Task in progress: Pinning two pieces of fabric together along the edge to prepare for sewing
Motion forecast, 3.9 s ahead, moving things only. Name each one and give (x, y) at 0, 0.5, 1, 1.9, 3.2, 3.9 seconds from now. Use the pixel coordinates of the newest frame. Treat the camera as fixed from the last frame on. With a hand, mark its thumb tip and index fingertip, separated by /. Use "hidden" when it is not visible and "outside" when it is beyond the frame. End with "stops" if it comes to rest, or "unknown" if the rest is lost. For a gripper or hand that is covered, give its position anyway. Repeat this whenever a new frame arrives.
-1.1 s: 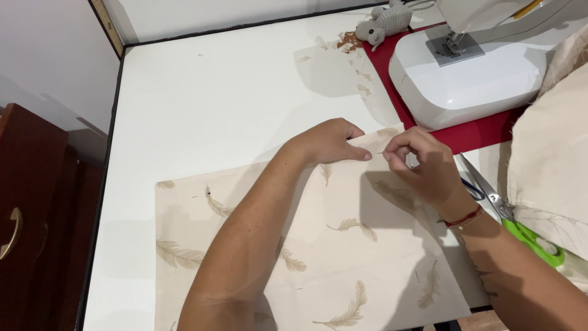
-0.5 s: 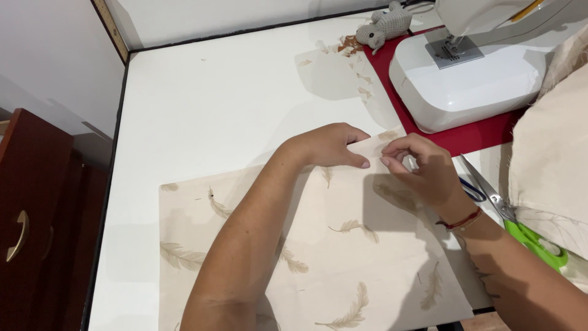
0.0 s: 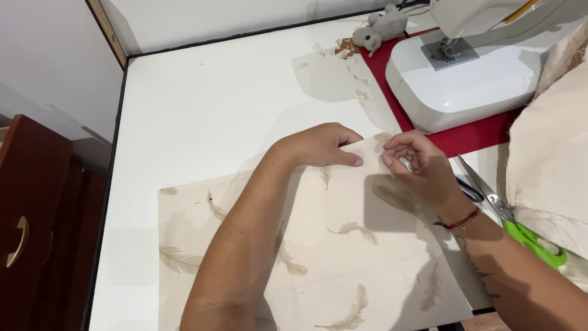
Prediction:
cream feather-print fabric: (309, 251) (308, 251) (307, 250) (291, 249) outside (282, 262)
small sewing pin: (382, 154) (377, 157) (372, 161) (368, 158) (510, 281) (379, 167)
left hand: (355, 164)/(358, 161) (356, 166)/(360, 162) (356, 168)/(362, 164) (259, 222)/(273, 193) outside/(181, 310) (162, 330)/(159, 279)
right hand: (387, 160)/(389, 145) (382, 163)/(384, 149) (378, 166)/(378, 151) (448, 233)/(433, 204) outside (444, 235)/(420, 209)

